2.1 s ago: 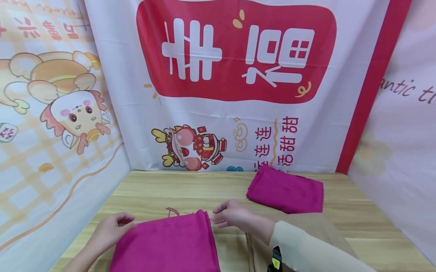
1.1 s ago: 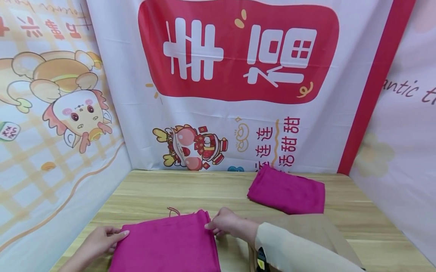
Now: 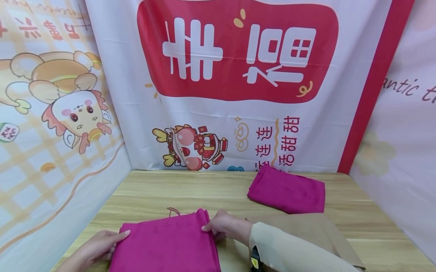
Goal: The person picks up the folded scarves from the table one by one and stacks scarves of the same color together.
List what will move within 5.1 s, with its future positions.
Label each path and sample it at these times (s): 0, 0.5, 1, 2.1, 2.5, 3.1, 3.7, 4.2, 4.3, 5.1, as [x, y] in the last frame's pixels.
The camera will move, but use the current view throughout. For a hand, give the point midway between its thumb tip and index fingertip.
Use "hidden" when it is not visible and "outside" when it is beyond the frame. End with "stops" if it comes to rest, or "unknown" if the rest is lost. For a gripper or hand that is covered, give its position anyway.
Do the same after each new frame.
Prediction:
folded magenta scarf: [168, 244] [168, 244] [167, 244] [172, 234] [175, 234] [177, 237] stops
right hand: [202, 227] [203, 227] [202, 225] [209, 216] [212, 220] [214, 224] [215, 229] [216, 229] [216, 229] [219, 222]

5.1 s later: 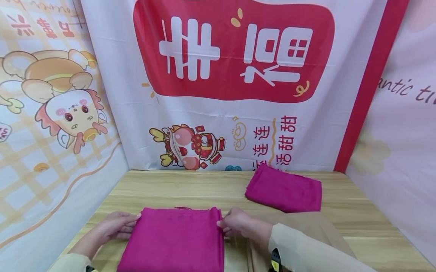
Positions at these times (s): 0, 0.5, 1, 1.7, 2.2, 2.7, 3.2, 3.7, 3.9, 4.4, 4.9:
left hand: [138, 218] [133, 208] [150, 193] [206, 183] [236, 180] [246, 180] [248, 183] [251, 187] stops
right hand: [217, 222] [221, 212] [234, 199] [280, 182] [308, 181] unknown

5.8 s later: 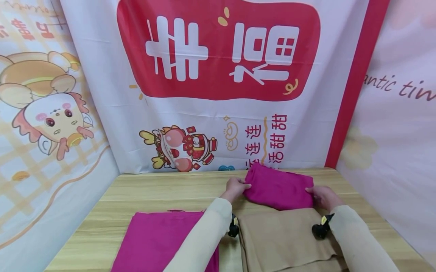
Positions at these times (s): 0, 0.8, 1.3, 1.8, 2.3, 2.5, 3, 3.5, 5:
folded magenta scarf: [278, 188] [279, 188] [281, 187] [278, 185] [274, 183] [271, 182] [267, 181] [259, 180] [226, 186]
left hand: [246, 185] [246, 180] [246, 176] [243, 171] [238, 168] [235, 167] [229, 164] [221, 164] [185, 171]
right hand: [304, 191] [303, 185] [302, 180] [298, 176] [293, 172] [293, 170] [291, 170] [286, 169] [254, 170]

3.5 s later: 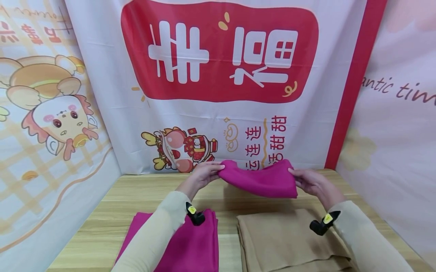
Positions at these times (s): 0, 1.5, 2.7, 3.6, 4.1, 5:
folded magenta scarf: [258, 181] [225, 185] [196, 194] [176, 205] [169, 212] [166, 223]
left hand: [221, 165] [186, 171] [155, 181] [132, 194] [122, 204] [118, 217]
right hand: [285, 170] [253, 170] [226, 176] [208, 185] [203, 193] [202, 202]

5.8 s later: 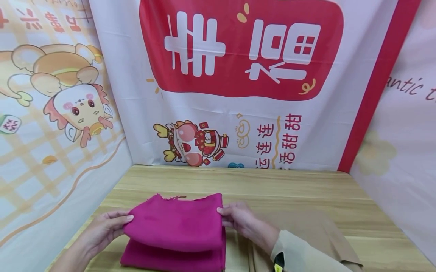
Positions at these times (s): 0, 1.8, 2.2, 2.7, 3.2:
right hand: [213, 208] [212, 219] [214, 219] [216, 217] [221, 209]

